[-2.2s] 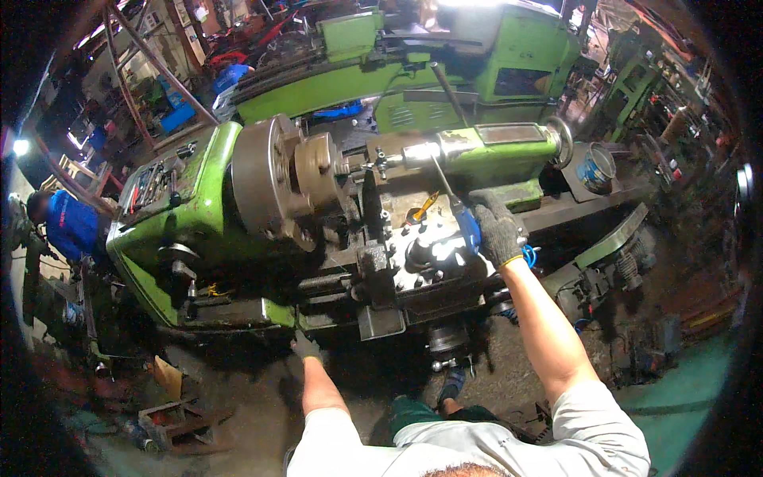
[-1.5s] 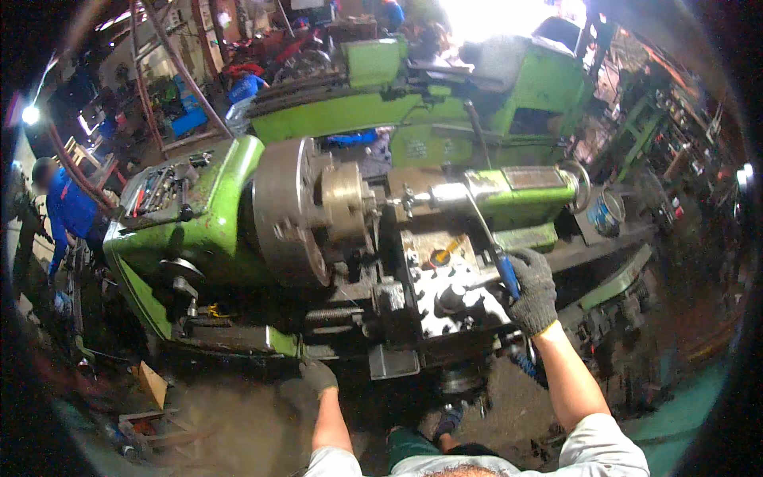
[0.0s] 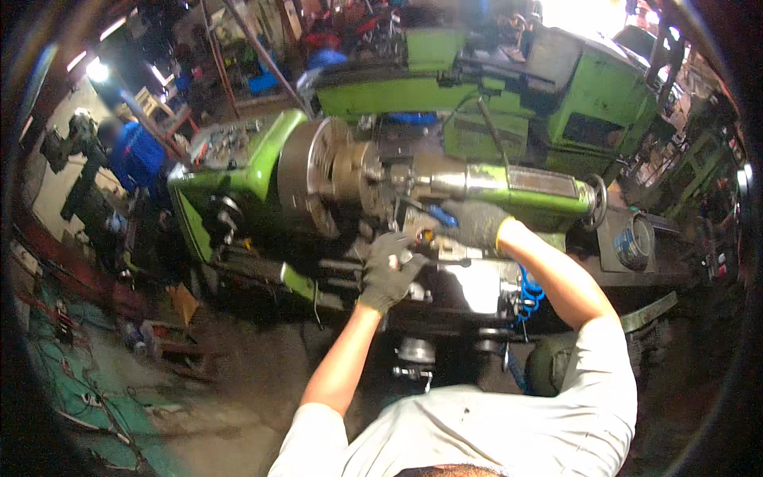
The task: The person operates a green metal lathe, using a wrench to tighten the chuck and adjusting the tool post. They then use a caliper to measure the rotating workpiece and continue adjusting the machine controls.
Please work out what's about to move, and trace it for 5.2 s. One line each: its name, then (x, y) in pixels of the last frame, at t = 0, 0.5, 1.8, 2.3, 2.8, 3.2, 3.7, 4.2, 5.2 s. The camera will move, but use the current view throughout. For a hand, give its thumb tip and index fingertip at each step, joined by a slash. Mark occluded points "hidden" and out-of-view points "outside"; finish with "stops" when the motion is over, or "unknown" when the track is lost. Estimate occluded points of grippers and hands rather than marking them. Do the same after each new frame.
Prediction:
blue air blow gun with long metal nozzle: (439, 215) (415, 196) (414, 198) (422, 179) (416, 198) (411, 206) (412, 209) (412, 217) (411, 218)
left hand: (420, 259)/(411, 247) (437, 271)/(421, 256) stops
right hand: (434, 232)/(445, 214) (410, 204)/(418, 193) (412, 207)/(421, 197) (411, 202)/(415, 189) (412, 208)/(418, 194) (416, 220)/(421, 200) (413, 227)/(422, 198) (418, 229)/(423, 205) (414, 228)/(415, 202)

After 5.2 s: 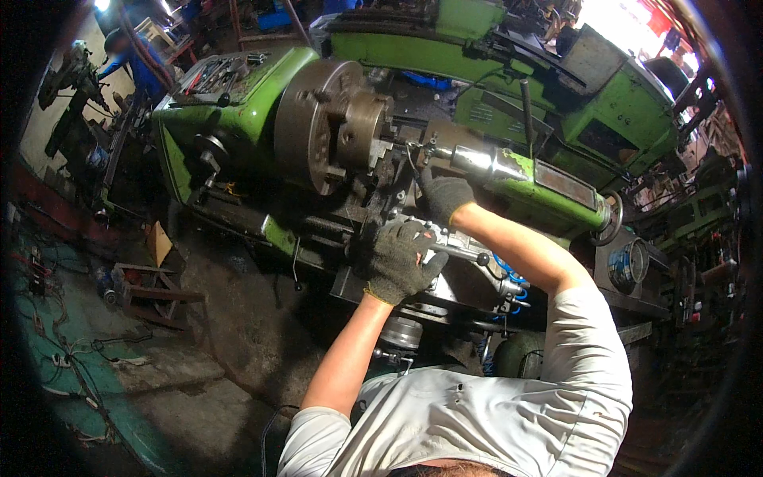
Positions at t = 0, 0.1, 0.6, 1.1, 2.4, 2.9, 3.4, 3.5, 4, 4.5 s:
blue air blow gun with long metal nozzle: (421, 188) (419, 187) (443, 157) (474, 146) (461, 226) (455, 239) (451, 244) stops
bent metal control lever with black knob: (294, 265) (294, 265) (294, 265) (294, 265) (290, 242) (293, 253) (296, 244) stops
left hand: (444, 258)/(431, 237) (444, 258)/(431, 238) (446, 258)/(434, 238) (389, 248)/(376, 229) (291, 243)/(279, 254) (308, 292)/(301, 275) (315, 265)/(308, 261) (323, 254)/(317, 247) (379, 217)/(373, 201) (328, 247)/(328, 241)
right hand: (424, 201)/(430, 173) (425, 199)/(431, 174) (440, 171)/(442, 163) (466, 149)/(463, 149) (453, 243)/(482, 217) (441, 257)/(476, 226) (498, 216)/(508, 206) (480, 207)/(493, 198) (447, 217)/(448, 207) (464, 217)/(468, 208)

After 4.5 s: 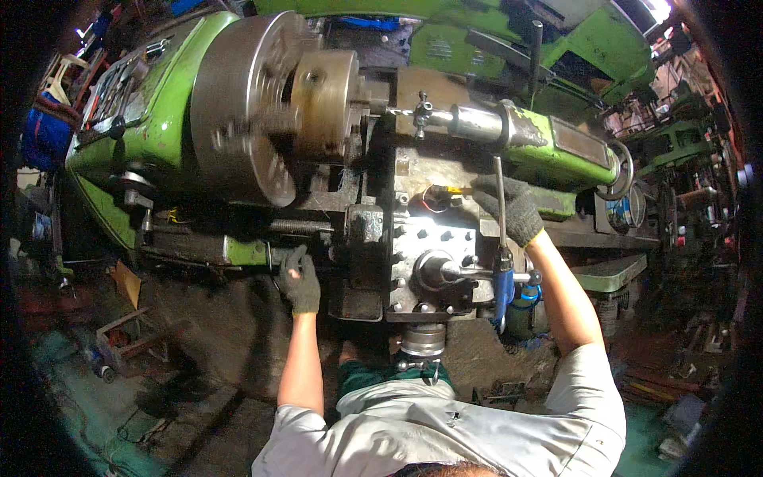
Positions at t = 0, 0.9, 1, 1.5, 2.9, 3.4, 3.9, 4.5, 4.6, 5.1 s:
small yellow-handled brush: (457, 191) (406, 99) (408, 100) (402, 121) (441, 187) (412, 100) (403, 94) (402, 139) (423, 166) (434, 190)
left hand: (307, 257)/(304, 250) (306, 319)/(303, 316) (305, 321)/(303, 318) (306, 321)/(304, 319) (307, 317)/(306, 316) (305, 315)/(304, 314) (299, 311)/(297, 309) (292, 294)/(283, 290) (290, 286)/(284, 285) (279, 283)/(282, 287)
right hand: (475, 197)/(475, 184) (435, 98)/(432, 92) (435, 101)/(431, 95) (434, 144)/(429, 125) (472, 192)/(463, 179) (445, 92)/(440, 86) (428, 82)/(430, 82) (445, 151)/(435, 134) (467, 171)/(458, 156) (471, 197)/(451, 190)

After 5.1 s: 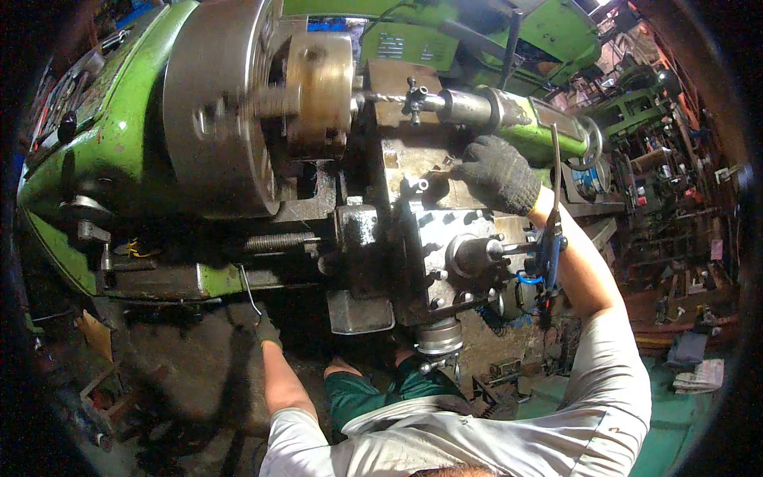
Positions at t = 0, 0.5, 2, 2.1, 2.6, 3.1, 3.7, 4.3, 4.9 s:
small yellow-handled brush: (446, 174) (464, 184) (464, 184) (464, 184) hidden hidden hidden hidden hidden
metal tailstock handwheel: (588, 143) (588, 143) (586, 141) (592, 143) (600, 157) stops
left hand: (259, 309)/(263, 313) (246, 306)/(255, 312) (432, 253)/(386, 216) (424, 263)/(381, 229) (285, 378)/(286, 372) (285, 411)/(279, 409) (295, 419)/(285, 416) (294, 416)/(286, 411) (301, 416)/(299, 416)
right hand: (473, 179)/(454, 174) (507, 162)/(505, 131) (583, 145)/(578, 145) (573, 159)/(568, 155) (523, 184)/(514, 168) (501, 191)/(498, 179) (503, 193)/(498, 179) (498, 175)/(504, 177) (505, 185)/(500, 176)

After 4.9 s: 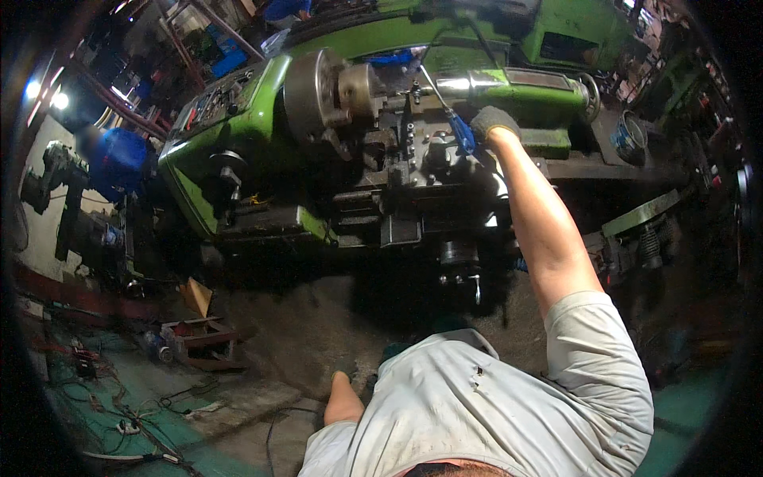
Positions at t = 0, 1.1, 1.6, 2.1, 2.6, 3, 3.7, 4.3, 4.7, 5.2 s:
blue air blow gun with long metal nozzle: (461, 131) (461, 131) (461, 131) (461, 131) (461, 131) (461, 131) (453, 135) (467, 123) (594, 197) (611, 208)
left hand: (355, 356)/(354, 359) (352, 345)/(351, 345) (333, 328)/(333, 328) (332, 332)/(328, 330) (335, 330)/(336, 329) (347, 337)/(346, 335) (360, 363)/(359, 360) (343, 332)/(343, 327) (338, 331)/(339, 331) (347, 322)/(347, 323)
right hand: (477, 126)/(481, 124) (466, 126)/(479, 128) (485, 123)/(493, 126) (488, 123)/(499, 128) (488, 122)/(495, 127) (477, 128)/(482, 128) (458, 131)/(469, 102) (469, 139)/(465, 107) (591, 193)/(563, 169) (573, 192)/(551, 175)

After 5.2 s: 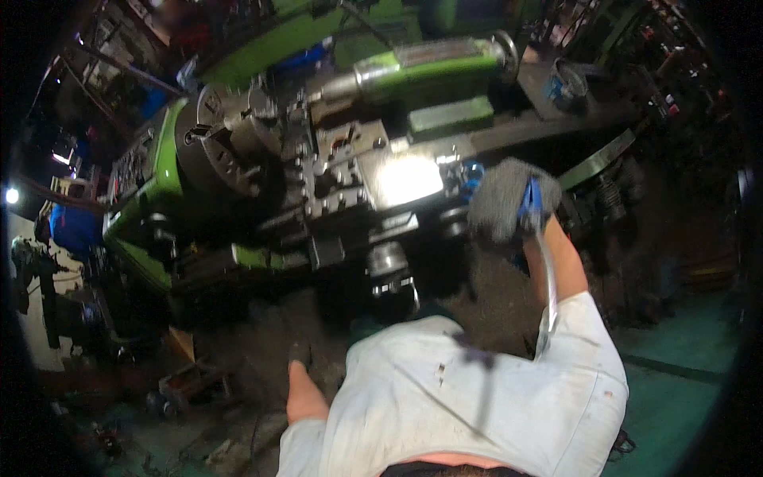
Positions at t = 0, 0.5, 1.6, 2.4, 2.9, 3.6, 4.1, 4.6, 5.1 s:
blue air blow gun with long metal nozzle: (532, 205) hidden (350, 147) (492, 86) (455, 86) (420, 76) (322, 99) (319, 105) (315, 112)
left hand: (310, 341)/(311, 341) (294, 323)/(290, 324) (279, 266)/(270, 264) (293, 242)/(286, 240) (325, 164)/(322, 153) (331, 158)/(326, 154) (327, 160)/(325, 159) stops
right hand: (472, 202)/(446, 180) (504, 170)/(487, 179) (350, 168)/(339, 118) (484, 87)/(475, 82) (442, 87)/(426, 96) (419, 98)/(408, 96) (314, 115)/(323, 100) (314, 118)/(329, 107) (312, 122)/(329, 113)

